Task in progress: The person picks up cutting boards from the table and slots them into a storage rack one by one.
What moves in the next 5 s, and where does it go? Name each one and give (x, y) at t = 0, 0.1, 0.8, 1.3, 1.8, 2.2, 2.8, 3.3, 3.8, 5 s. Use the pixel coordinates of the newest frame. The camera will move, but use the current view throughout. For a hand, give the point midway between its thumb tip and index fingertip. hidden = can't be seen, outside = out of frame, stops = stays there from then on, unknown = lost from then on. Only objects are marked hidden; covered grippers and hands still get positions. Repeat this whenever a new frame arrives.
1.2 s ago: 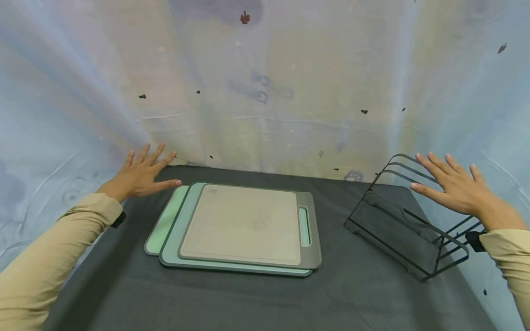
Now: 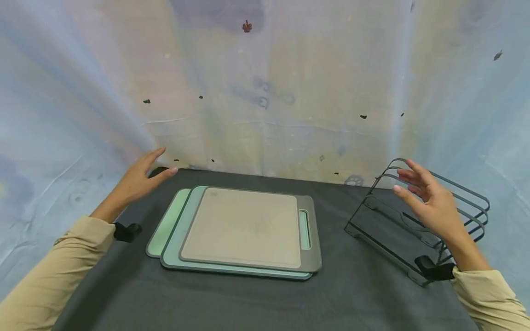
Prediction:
left hand: (164, 158) (164, 159) (171, 180) (176, 196) (189, 211) (190, 218) (194, 221) (194, 223) (194, 221) (193, 216)
right hand: (400, 175) (396, 177) (370, 202) (348, 210) (327, 221) (320, 226) (313, 232) stops

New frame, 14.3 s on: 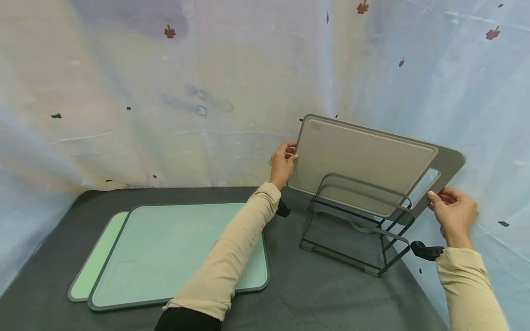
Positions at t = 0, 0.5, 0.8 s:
beige cutting board with grey handle: (371, 170) (364, 177) (360, 181)
left hand: (295, 149) (291, 157) (289, 160)
right hand: (429, 190) (420, 199) (416, 207)

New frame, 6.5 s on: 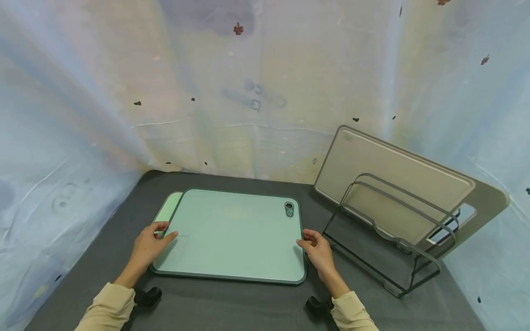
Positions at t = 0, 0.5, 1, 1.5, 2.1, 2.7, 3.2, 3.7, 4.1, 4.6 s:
teal cutting board with dark rim: (234, 234) (235, 234) (235, 234) (235, 236) (235, 234) (235, 231) (235, 224) (239, 222) (245, 214) (258, 204)
left hand: (168, 229) (165, 231) (166, 234) (163, 235) (165, 231) (163, 227) (159, 217) (160, 208) (164, 197) (176, 187)
right hand: (297, 237) (297, 239) (297, 240) (297, 242) (297, 242) (300, 240) (306, 231) (313, 230) (320, 226) (337, 217)

